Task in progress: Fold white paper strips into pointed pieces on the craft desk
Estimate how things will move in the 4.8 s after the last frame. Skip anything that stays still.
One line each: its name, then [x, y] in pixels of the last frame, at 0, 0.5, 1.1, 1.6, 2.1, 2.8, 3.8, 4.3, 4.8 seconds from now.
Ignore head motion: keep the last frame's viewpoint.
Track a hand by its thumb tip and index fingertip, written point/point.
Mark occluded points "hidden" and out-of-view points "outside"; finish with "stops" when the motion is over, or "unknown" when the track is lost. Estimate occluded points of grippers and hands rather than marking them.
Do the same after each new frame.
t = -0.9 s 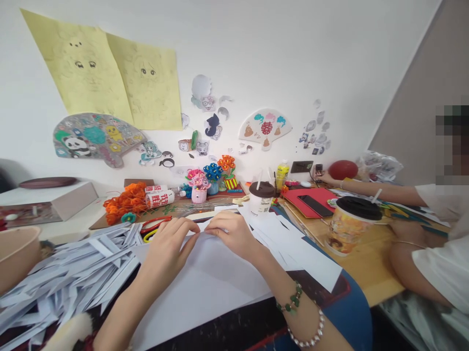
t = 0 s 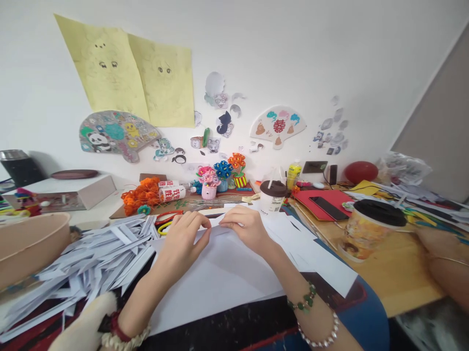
white paper sheet: [217, 236] [222, 224] [221, 215] [214, 197] [218, 231] [199, 229] [216, 290] stops
left hand: [207, 229]/[209, 231] [202, 228]/[204, 230] [184, 217]/[184, 219] [201, 224]/[211, 206] [201, 223]/[212, 211] [188, 203]/[192, 207] [211, 238]/[214, 244] [214, 238]/[214, 247] [214, 240]/[214, 251]
right hand: [222, 222]/[218, 229] [241, 205]/[238, 211] [253, 196]/[252, 200] [244, 198]/[241, 199] [237, 211]/[229, 187] [221, 193]/[222, 200] [213, 244]/[215, 248] [214, 240]/[218, 249] [213, 242]/[220, 253]

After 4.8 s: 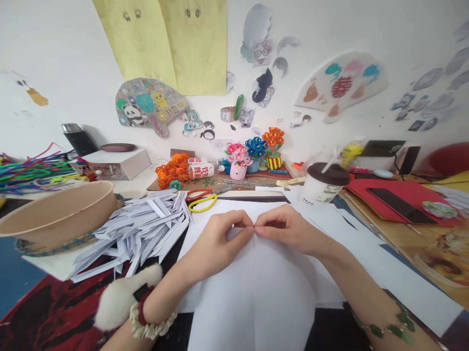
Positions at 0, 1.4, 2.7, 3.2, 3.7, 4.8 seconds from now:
white paper sheet: [254, 291] [247, 276] [245, 271] [222, 256] [243, 254] [254, 255]
left hand: [252, 228]/[252, 241] [226, 214]/[223, 218] [225, 217]/[213, 229] [209, 199]/[197, 210] [222, 204]/[210, 214] [231, 209]/[227, 225]
right hand: [252, 231]/[259, 245] [249, 214]/[249, 204] [252, 212]/[251, 198] [265, 200]/[263, 211] [279, 192]/[280, 200] [263, 205]/[263, 211]

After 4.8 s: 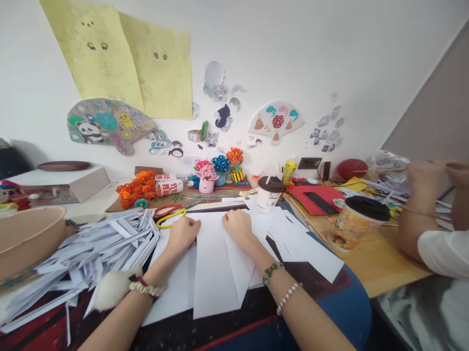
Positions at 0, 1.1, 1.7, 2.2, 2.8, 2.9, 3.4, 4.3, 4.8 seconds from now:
left hand: [200, 222]/[197, 237] [203, 229]/[199, 245] [208, 224]/[198, 246] [203, 241]/[197, 254] [203, 241]/[196, 257] [205, 237]/[197, 256] [208, 245]/[197, 261] [201, 256]/[195, 270] [202, 256]/[195, 270]
right hand: [228, 216]/[229, 221] [227, 217]/[229, 223] [228, 219]/[230, 225] [229, 223]/[229, 226] [229, 222]/[229, 226] [229, 223]/[230, 227] [228, 227]/[229, 231] [231, 243]/[229, 240] [231, 242]/[229, 240]

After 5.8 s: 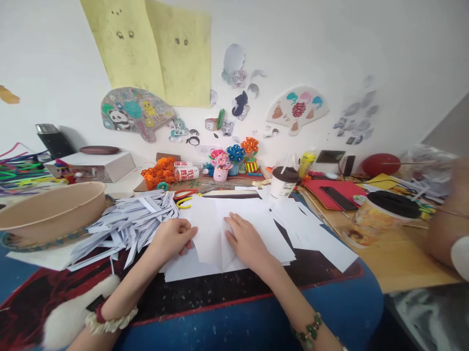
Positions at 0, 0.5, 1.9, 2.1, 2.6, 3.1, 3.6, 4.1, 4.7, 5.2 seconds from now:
white paper sheet: [218, 234] [218, 227] [217, 224] [218, 226] [217, 228] [218, 228] [219, 231] [218, 230] [218, 231] [212, 234]
left hand: [198, 230]/[189, 242] [203, 222]/[196, 236] [207, 228]/[195, 243] [211, 226]/[198, 248] [210, 238]/[197, 252] [210, 234]/[196, 253] [209, 238]/[198, 254] [208, 240]/[197, 257] [212, 241]/[200, 257] [209, 251]/[195, 263]
right hand: [228, 232]/[225, 220] [229, 218]/[222, 208] [228, 220]/[223, 211] [229, 221]/[223, 211] [229, 222]/[225, 211] [232, 219]/[232, 217] [236, 231]/[239, 241] [237, 231]/[240, 241] [239, 243]/[243, 251] [239, 243]/[242, 250]

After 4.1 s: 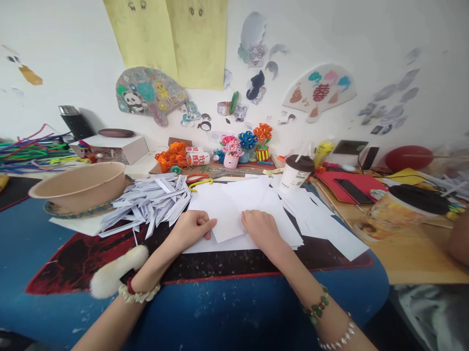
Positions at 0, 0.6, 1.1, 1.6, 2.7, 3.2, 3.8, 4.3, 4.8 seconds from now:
white paper sheet: [227, 212] [228, 212] [222, 215] [200, 217] [218, 213] [228, 213] [231, 218] [248, 201] [253, 222]
torn white paper piece: hidden hidden hidden [267, 210] [284, 213] [321, 224] [307, 197] stops
left hand: [219, 220]/[208, 234] [222, 221]/[211, 234] [220, 229]/[207, 239] [191, 216]/[182, 227] [237, 226]/[238, 212] [229, 220]/[218, 204] [214, 217]/[213, 202] [233, 227]/[244, 218] [237, 243]/[239, 229]
right hand: [245, 214]/[247, 224] [248, 225]/[251, 232] [247, 225]/[250, 231] [248, 228]/[249, 229] [282, 228]/[271, 217] [327, 229]/[335, 223] [248, 210]/[243, 200] [264, 208]/[284, 185] [282, 237]/[271, 235]

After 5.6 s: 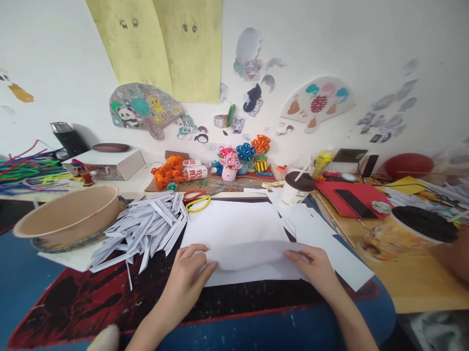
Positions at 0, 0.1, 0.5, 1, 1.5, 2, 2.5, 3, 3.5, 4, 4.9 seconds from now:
white paper sheet: [248, 255] [247, 252] [245, 254] [245, 267] [240, 248] [244, 246] [242, 245] [243, 244] [240, 241] [241, 246] [240, 248]
left hand: [213, 264]/[214, 274] [213, 262]/[213, 274] [227, 287]/[244, 271] [223, 289]/[241, 286] [214, 258]/[202, 240] [246, 275]/[253, 255] [243, 278]/[253, 254] [243, 275]/[254, 251] [243, 275]/[253, 250] [230, 263]/[227, 241] [226, 264]/[220, 244]
right hand: [284, 251]/[280, 250] [283, 249]/[278, 249] [286, 256]/[277, 254] [278, 273]/[264, 264] [268, 238]/[281, 250] [267, 237]/[271, 238] [264, 252]/[257, 237] [260, 254]/[253, 237] [263, 242]/[260, 225] [266, 244]/[260, 228] [266, 246]/[261, 229]

